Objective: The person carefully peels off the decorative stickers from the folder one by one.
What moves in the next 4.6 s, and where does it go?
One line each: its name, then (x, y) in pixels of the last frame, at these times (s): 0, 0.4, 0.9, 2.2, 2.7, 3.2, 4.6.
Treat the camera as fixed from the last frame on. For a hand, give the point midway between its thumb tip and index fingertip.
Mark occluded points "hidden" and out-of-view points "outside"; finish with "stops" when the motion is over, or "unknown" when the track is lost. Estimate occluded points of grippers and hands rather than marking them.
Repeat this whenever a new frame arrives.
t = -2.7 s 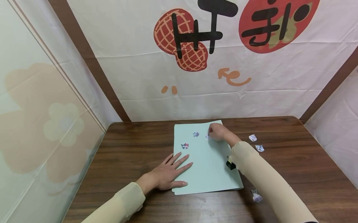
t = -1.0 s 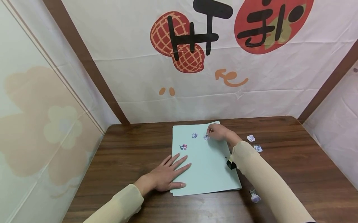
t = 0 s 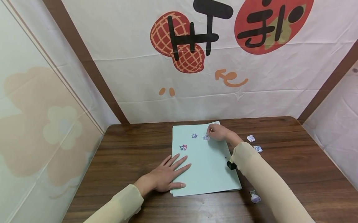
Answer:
purple and white cartoon sticker: (206, 137) (207, 136) (207, 137) (206, 137) (207, 145) (201, 155) (175, 210)
right hand: (201, 133) (202, 132) (202, 132) (201, 135) (202, 142) (196, 153) (168, 206)

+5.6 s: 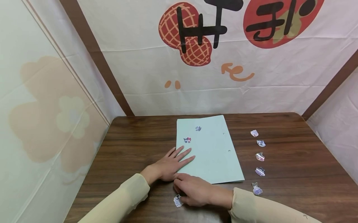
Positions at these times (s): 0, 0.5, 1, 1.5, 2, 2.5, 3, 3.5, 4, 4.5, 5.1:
right hand: (172, 197) (173, 178) (178, 155) (184, 133) (189, 122) (191, 124) (191, 127) stops

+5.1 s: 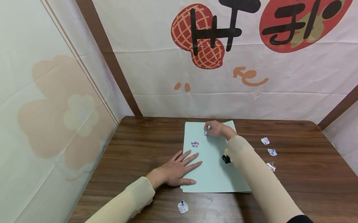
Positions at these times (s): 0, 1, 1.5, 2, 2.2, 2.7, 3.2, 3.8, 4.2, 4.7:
blue-purple cartoon sticker: (206, 133) (207, 133) (207, 133) (207, 132) (207, 132) (207, 132) (209, 132) (209, 134) (212, 136) (216, 145)
right hand: (199, 132) (199, 131) (198, 130) (199, 128) (199, 129) (200, 129) (203, 128) (204, 132) (207, 135) (210, 144)

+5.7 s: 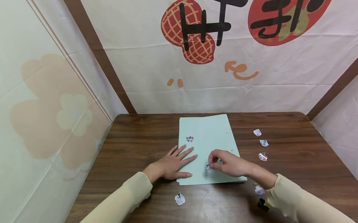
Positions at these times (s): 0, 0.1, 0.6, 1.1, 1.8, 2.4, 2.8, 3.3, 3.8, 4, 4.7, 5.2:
blue-purple cartoon sticker: (209, 167) (208, 171) (207, 181) (206, 189) (205, 195) stops
right hand: (202, 165) (202, 168) (200, 177) (199, 185) (197, 191) (197, 192) (197, 192) (196, 190) (195, 181) (194, 173) (191, 155) (187, 147)

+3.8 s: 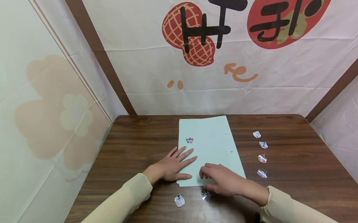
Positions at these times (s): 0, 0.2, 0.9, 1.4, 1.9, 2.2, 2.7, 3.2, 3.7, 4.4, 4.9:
right hand: (195, 182) (194, 174) (191, 156) (187, 148) (185, 143) (185, 141) stops

